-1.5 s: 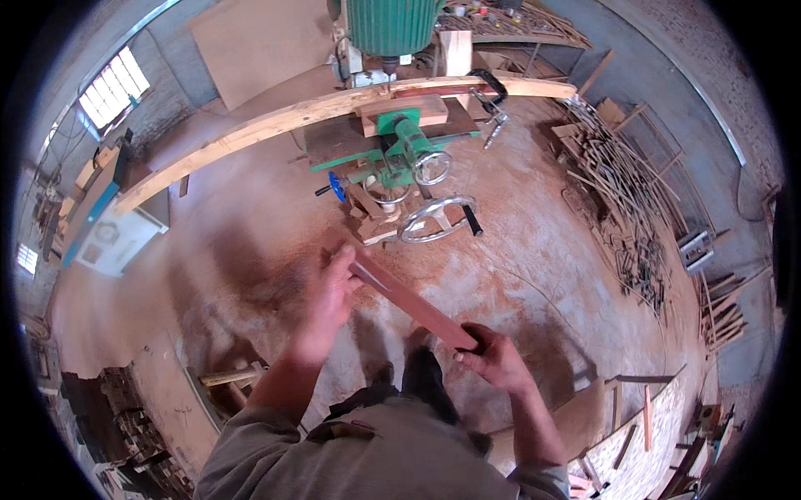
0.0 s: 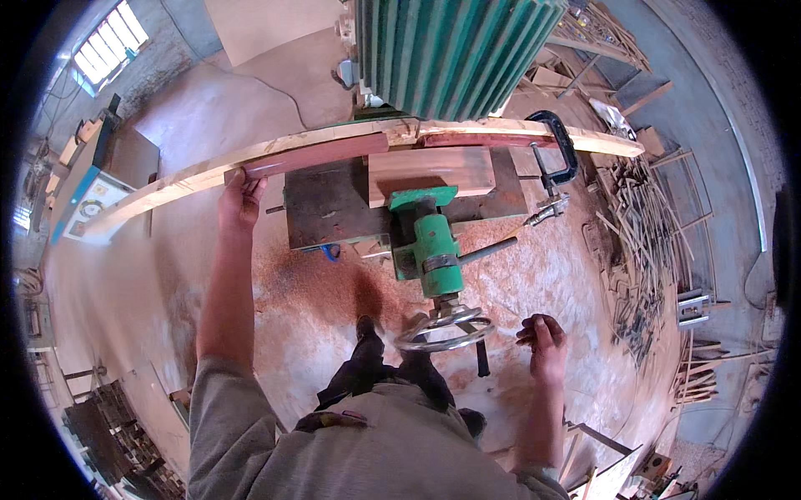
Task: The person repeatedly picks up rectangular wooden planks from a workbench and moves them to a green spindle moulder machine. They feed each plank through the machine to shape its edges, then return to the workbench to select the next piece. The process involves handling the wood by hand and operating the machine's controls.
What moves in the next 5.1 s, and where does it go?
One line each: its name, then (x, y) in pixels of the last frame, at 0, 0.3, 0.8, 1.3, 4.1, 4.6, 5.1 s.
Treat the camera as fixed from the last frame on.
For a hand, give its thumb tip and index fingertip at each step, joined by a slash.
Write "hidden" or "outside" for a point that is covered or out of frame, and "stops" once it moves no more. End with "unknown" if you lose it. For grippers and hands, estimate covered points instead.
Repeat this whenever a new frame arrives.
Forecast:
dark reddish-brown wooden plank: (309, 155) (306, 155) (317, 161) (332, 159) stops
green ribbed motor head: (444, 52) (444, 52) (444, 52) (444, 52) hidden hidden (439, 79)
left hand: (236, 171)/(243, 167) (236, 168)/(245, 163) (252, 173)/(259, 169) (268, 169)/(270, 168) (279, 164)/(278, 169) stops
right hand: (540, 319)/(532, 318) (535, 305)/(529, 304) (530, 303)/(524, 302) (520, 280)/(515, 273) unknown

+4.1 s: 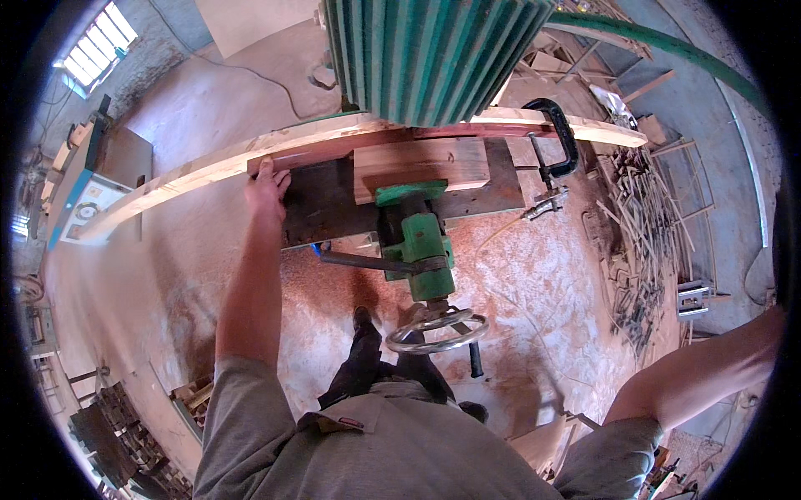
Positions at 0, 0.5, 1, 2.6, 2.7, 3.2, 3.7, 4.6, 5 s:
dark reddish-brown wooden plank: (330, 149) (331, 149) (329, 149) (323, 150) (324, 153) (334, 151) (214, 169) (268, 188) (288, 161)
dark metal vise lever: (363, 261) (363, 261) (363, 261) (363, 261) (363, 261) (487, 250) (478, 250) stops
green ribbed motor head: hidden hidden (428, 68) (416, 27) stops
left hand: (268, 158)/(267, 164) (268, 158)/(269, 163) (266, 158)/(267, 163) (310, 151)/(313, 154) (308, 154)/(311, 157) (315, 153)/(318, 156) (195, 175)/(201, 174) (198, 229)/(205, 219) (209, 182)/(217, 178)

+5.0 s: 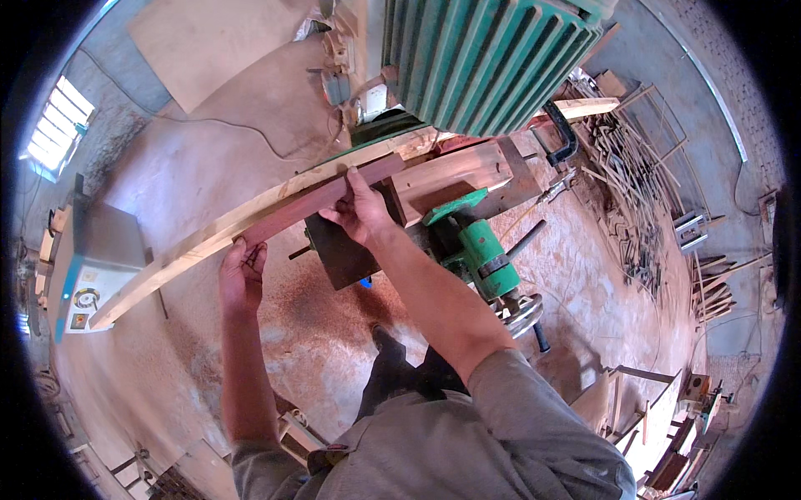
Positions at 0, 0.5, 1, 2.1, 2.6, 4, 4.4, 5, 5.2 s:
dark reddish-brown wooden plank: (319, 200) (330, 195) (348, 186) (349, 186) (336, 191) (349, 182) stops
dark metal vise lever: (527, 239) (527, 239) (527, 239) (519, 238) (420, 281) stops
long green feed lever with grey grip: hidden hidden hidden hidden hidden hidden hidden (698, 114) (696, 134)
green ribbed motor head: (488, 65) (488, 65) (488, 65) (488, 65) (488, 65) hidden hidden (450, 83) (452, 86)
left hand: (238, 240)/(244, 233) (262, 222)/(266, 216) (281, 211)/(282, 208) stops
right hand: (350, 170)/(335, 181) (376, 263)/(366, 254) (574, 225)/(565, 218) (529, 210)/(515, 222) (510, 170)/(505, 152) unknown

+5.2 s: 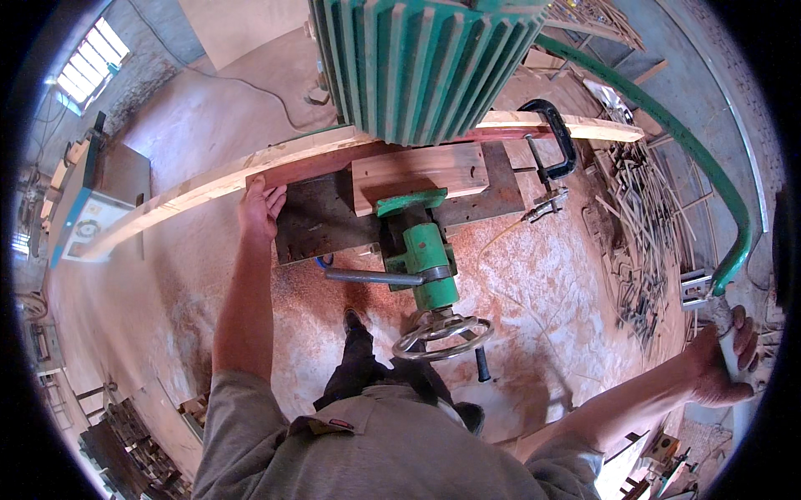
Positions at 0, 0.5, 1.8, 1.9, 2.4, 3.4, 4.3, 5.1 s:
dark reddish-brown wooden plank: (325, 164) (326, 163) (331, 161) (326, 165) (305, 172) (480, 454) outside outside
dark metal vise lever: (368, 276) (368, 276) (372, 276) (370, 270) (490, 257) hidden hidden hidden
long green feed lever with grey grip: (713, 172) (656, 192) hidden hidden hidden hidden hidden hidden
green ribbed motor head: (423, 76) (421, 78) (425, 37) stops
left hand: (259, 177)/(264, 177) (258, 178)/(265, 178) (286, 169)/(294, 171) (281, 172)/(288, 173) (258, 182)/(267, 181) (430, 472)/(445, 478) (461, 482)/(475, 482) outside
right hand: (744, 399)/(742, 362) (676, 407)/(684, 372) (335, 263)/(353, 251) (385, 242)/(394, 255) (549, 249)/(550, 238) (494, 456)/(477, 435) outside outside

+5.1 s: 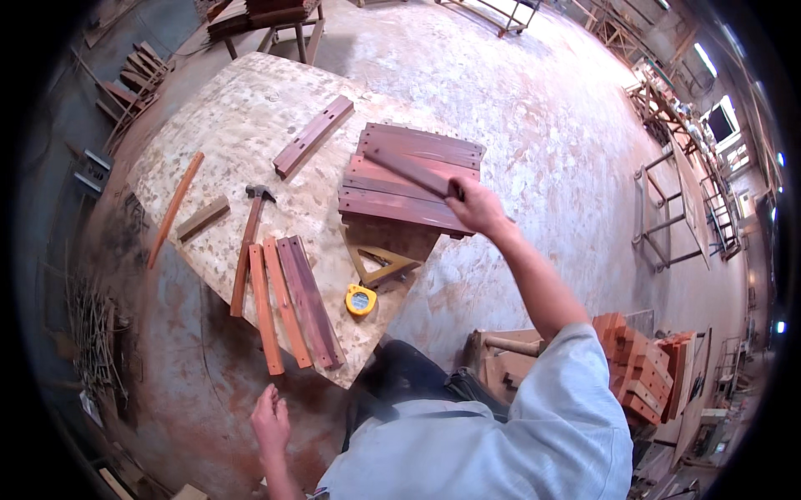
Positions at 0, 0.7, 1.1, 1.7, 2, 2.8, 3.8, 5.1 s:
dark reddish-brown wooden plank: (423, 176) (414, 135) (417, 138) (416, 137) (419, 132) hidden hidden hidden
pinkish-red slotted wooden plank: (318, 139) (318, 139) (318, 139) (324, 138) (317, 162) (258, 499) outside outside
left hand: (281, 404)/(272, 388) (281, 231)/(275, 223) (294, 178)/(285, 166) (307, 180)/(299, 176) (298, 205)/(299, 205) outside outside outside
right hand: (450, 198)/(454, 186) (437, 136)/(436, 134) (440, 139)/(436, 134) (439, 139)/(436, 133) (436, 134)/(434, 123) (221, 439)/(231, 443) outside outside

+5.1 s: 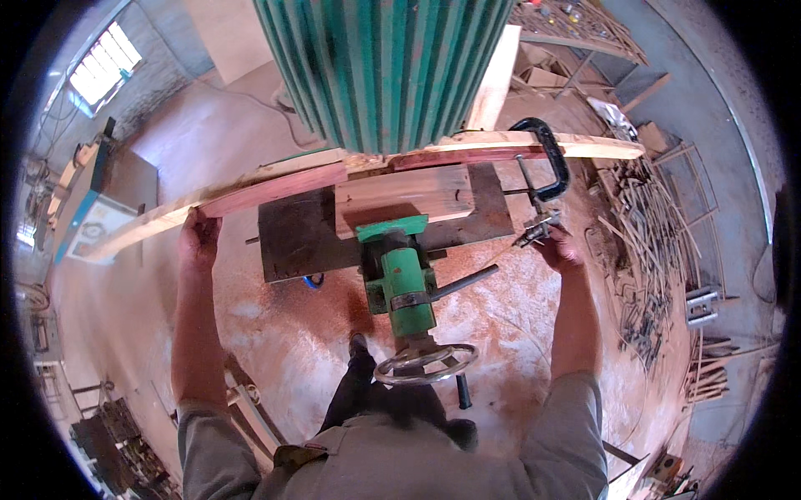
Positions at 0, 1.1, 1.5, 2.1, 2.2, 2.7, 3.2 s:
pinkish-red slotted wooden plank: (267, 190) (264, 192) (272, 192) (311, 184) (312, 183) (317, 183) (321, 183)
dark metal vise lever: (466, 281) (466, 281) (466, 281) (466, 281) (466, 281) (466, 281) (368, 266)
metal air blow gun: (538, 230) (552, 206) (547, 216) (544, 226) (542, 221) (535, 217) (535, 217)
left hand: (194, 206)/(201, 203) (193, 206)/(203, 198) (205, 202)/(208, 198) (238, 194)/(244, 189) (243, 196)/(248, 192) (251, 196)/(256, 195) (262, 194)/(264, 191)
right hand: (551, 226)/(543, 216) (548, 218)/(548, 207) (554, 234)/(547, 221) (560, 224)/(556, 207) (563, 218)/(562, 201) (548, 261)/(522, 254) (334, 256)/(356, 278)

